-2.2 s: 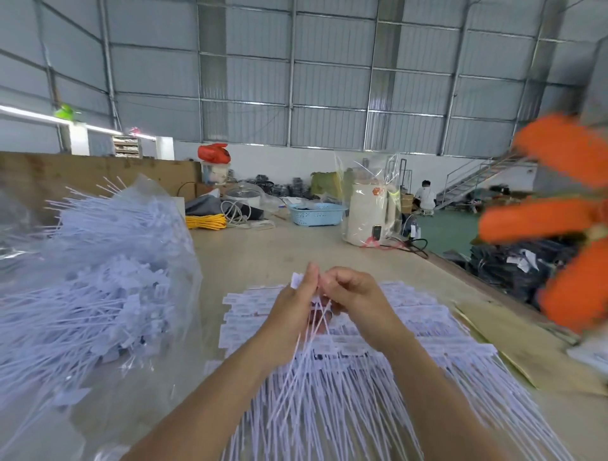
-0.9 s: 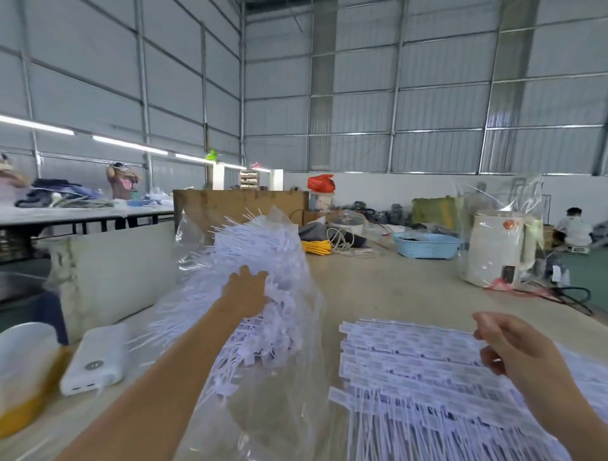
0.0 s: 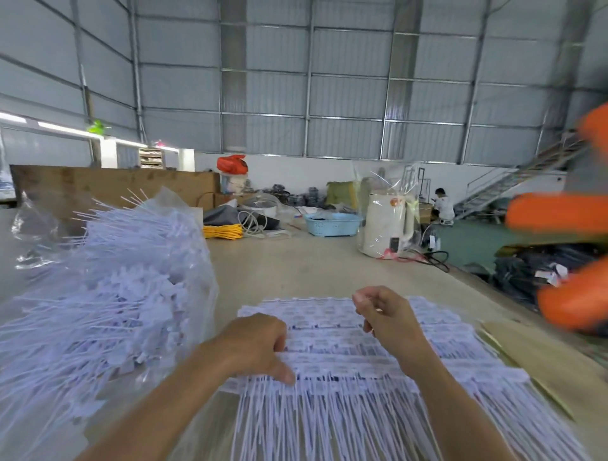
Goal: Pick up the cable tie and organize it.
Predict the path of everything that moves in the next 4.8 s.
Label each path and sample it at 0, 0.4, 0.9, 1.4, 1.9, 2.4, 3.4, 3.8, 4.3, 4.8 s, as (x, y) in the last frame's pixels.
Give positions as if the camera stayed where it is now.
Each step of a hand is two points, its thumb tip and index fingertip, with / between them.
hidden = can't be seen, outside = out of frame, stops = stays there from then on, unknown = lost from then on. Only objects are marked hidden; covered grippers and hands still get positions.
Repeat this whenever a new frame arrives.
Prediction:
strip of joined white cable ties: (385, 367) (391, 366) (383, 294) (414, 354) (406, 364) (434, 329) (455, 380) (443, 360) (507, 374) (439, 321)
bunch of white cable ties: hidden hidden hidden hidden hidden (278, 341) (320, 335) (310, 341) (272, 341) (304, 337)
left hand: (295, 379)/(279, 351) (301, 346)/(294, 332) (292, 316)/(285, 295) (316, 320)/(310, 304) (308, 295)/(311, 336) (309, 308)/(305, 321) (327, 294)/(330, 308) (321, 291)/(319, 318) (302, 289)/(292, 309) (293, 270)/(327, 294)
right hand: (355, 293)/(355, 296) (339, 303)/(349, 320) (371, 264)/(388, 282) (311, 314)/(311, 321) (306, 320)/(310, 336) (312, 310)/(318, 318) (327, 314)/(324, 285) (321, 321)/(331, 330) (382, 285)/(398, 302) (316, 297)/(307, 276)

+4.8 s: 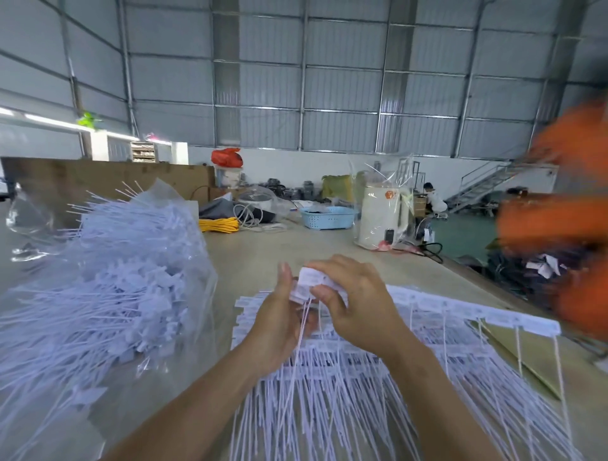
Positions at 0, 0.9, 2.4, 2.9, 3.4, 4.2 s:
strip of joined white cable ties: (432, 304) (449, 277) (444, 289) (436, 292) (460, 290) (461, 245)
bunch of white cable ties: hidden hidden hidden hidden (289, 299) (287, 341)
left hand: (290, 260)/(324, 283) (308, 275)/(302, 301) (355, 267)/(338, 259) (357, 250)/(359, 295) (320, 238)/(312, 269) (306, 288)/(313, 310)
right hand: (313, 286)/(305, 266) (337, 282)/(344, 288) (354, 282)/(351, 256) (354, 272)/(352, 276) (374, 257)/(381, 262) (323, 237)/(330, 245)

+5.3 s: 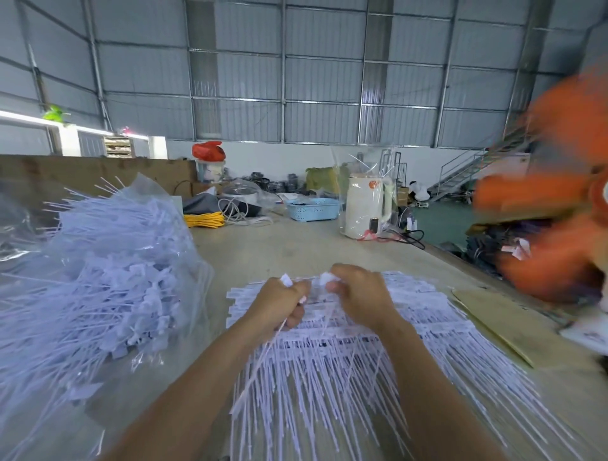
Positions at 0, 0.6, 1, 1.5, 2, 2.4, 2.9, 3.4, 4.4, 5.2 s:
strip of joined white cable ties: (399, 306) (319, 292) (320, 288) (326, 290) (341, 280) (342, 277) (343, 277) (338, 291) (356, 279) (335, 292)
bunch of white cable ties: (281, 325) (297, 322) (291, 319) (274, 329) (169, 262) hidden hidden hidden hidden hidden
left hand: (309, 280)/(299, 295) (302, 254)/(327, 283) (305, 267)/(302, 284) (316, 286)/(300, 301) (164, 265)/(185, 266) (152, 278)/(152, 249) (331, 257)/(326, 271) (332, 273)/(333, 298) (310, 260)/(322, 285) (318, 268)/(317, 292)
right hand: (327, 277)/(330, 280) (301, 291)/(299, 273) (306, 287)/(310, 283) (321, 288)/(326, 291) (333, 283)/(344, 290) (332, 279)/(342, 289) (333, 283)/(325, 265) (330, 295)/(345, 310) (341, 266)/(341, 272) (322, 298)/(335, 310)

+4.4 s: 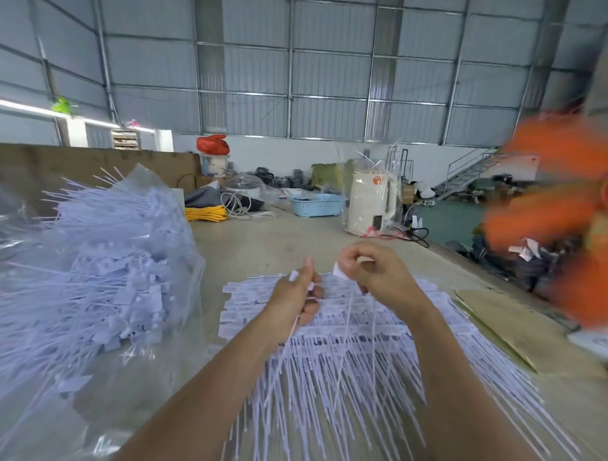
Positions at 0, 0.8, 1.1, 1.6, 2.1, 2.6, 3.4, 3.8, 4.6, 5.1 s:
strip of joined white cable ties: (353, 276) (332, 289) (335, 292) (350, 275) (351, 277) (352, 274) (336, 281) (340, 278) (347, 269) (256, 148)
bunch of white cable ties: (294, 323) (296, 332) (289, 330) (215, 218) hidden hidden hidden hidden hidden hidden
left hand: (308, 255)/(319, 280) (315, 263)/(314, 288) (317, 271)/(311, 288) (243, 218)/(219, 232) (169, 281)/(164, 259) (263, 242)/(253, 240) (331, 270)/(329, 286) (329, 279)/(324, 285) (349, 276)/(337, 264) (247, 178)/(263, 179)
right hand: (338, 262)/(338, 268) (319, 294)/(331, 307) (320, 294)/(339, 306) (338, 271)/(357, 290) (338, 274)/(359, 291) (345, 285)/(348, 276) (335, 287)/(339, 300) (348, 271)/(347, 286) (331, 267)/(330, 265) (357, 241)/(350, 247)

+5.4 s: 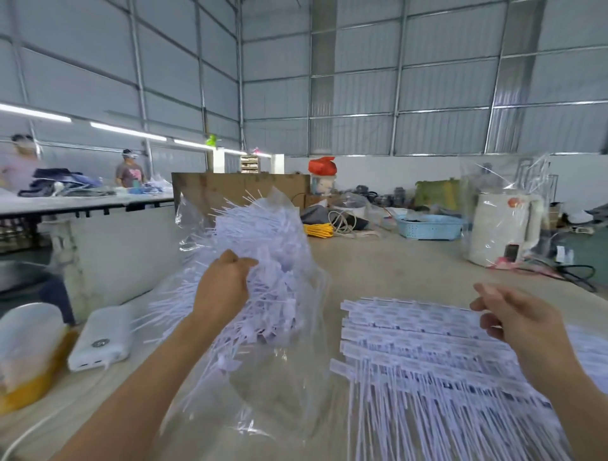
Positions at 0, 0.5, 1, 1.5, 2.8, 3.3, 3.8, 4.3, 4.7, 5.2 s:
strip of joined white cable ties: (480, 380) (480, 380) (488, 382) (454, 384) (505, 357) (526, 347) (520, 329) (516, 356) (533, 355) (541, 369)
bunch of white cable ties: hidden hidden hidden hidden hidden (349, 356) (356, 352) (393, 347) (393, 341) (397, 350)
left hand: (236, 274)/(251, 262) (269, 279)/(267, 272) (401, 374)/(393, 355) (397, 313)/(378, 328) (394, 297)/(378, 315) (401, 321)/(385, 331) (399, 318)/(391, 327) (380, 276)/(419, 310) (402, 294)/(417, 311) (406, 291)/(415, 310)
right hand: (482, 286)/(474, 289) (476, 300)/(470, 305) (454, 318)/(452, 323) (402, 348)/(410, 351) (394, 314)/(390, 309) (396, 329)/(401, 333) (401, 310)/(410, 316) (392, 314)/(402, 309) (430, 303)/(422, 306) (409, 320)/(415, 325)

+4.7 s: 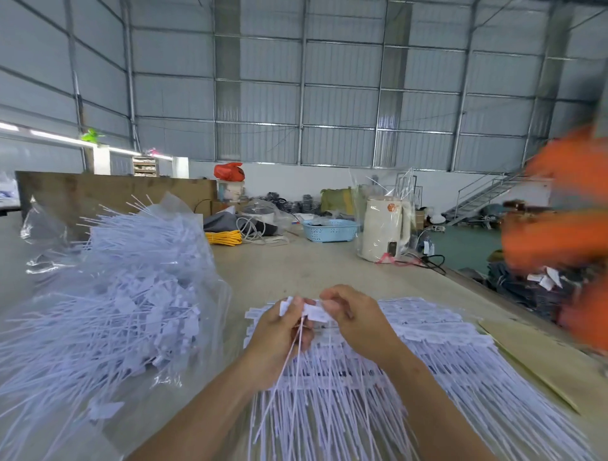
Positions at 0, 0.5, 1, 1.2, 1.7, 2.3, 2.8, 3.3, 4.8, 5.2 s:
strip of joined white cable ties: (404, 333) (409, 343) (417, 309) (435, 314) (410, 345) (437, 355) (425, 337) (425, 334) (449, 356) (467, 348)
bunch of white cable ties: (295, 342) (298, 350) (279, 365) (261, 367) (308, 356) (301, 356) (286, 384) (194, 229) hidden hidden
single white cable tie: hidden hidden hidden hidden hidden hidden hidden hidden (325, 351) (294, 359)
left hand: (301, 295)/(316, 310) (304, 292)/(314, 309) (303, 307)/(305, 320) (305, 316)/(303, 327) (294, 284)/(336, 314) (313, 297)/(322, 315) (321, 324)/(318, 340) (213, 227)/(209, 246) (333, 304)/(336, 323) (315, 313)/(308, 328)
right hand: (327, 300)/(321, 304) (309, 319)/(314, 323) (310, 315)/(313, 317) (327, 302)/(338, 310) (307, 313)/(307, 315) (328, 314)/(342, 335) (330, 321)/(344, 335) (344, 310)/(358, 326) (337, 326)/(347, 347) (367, 302)/(379, 320)

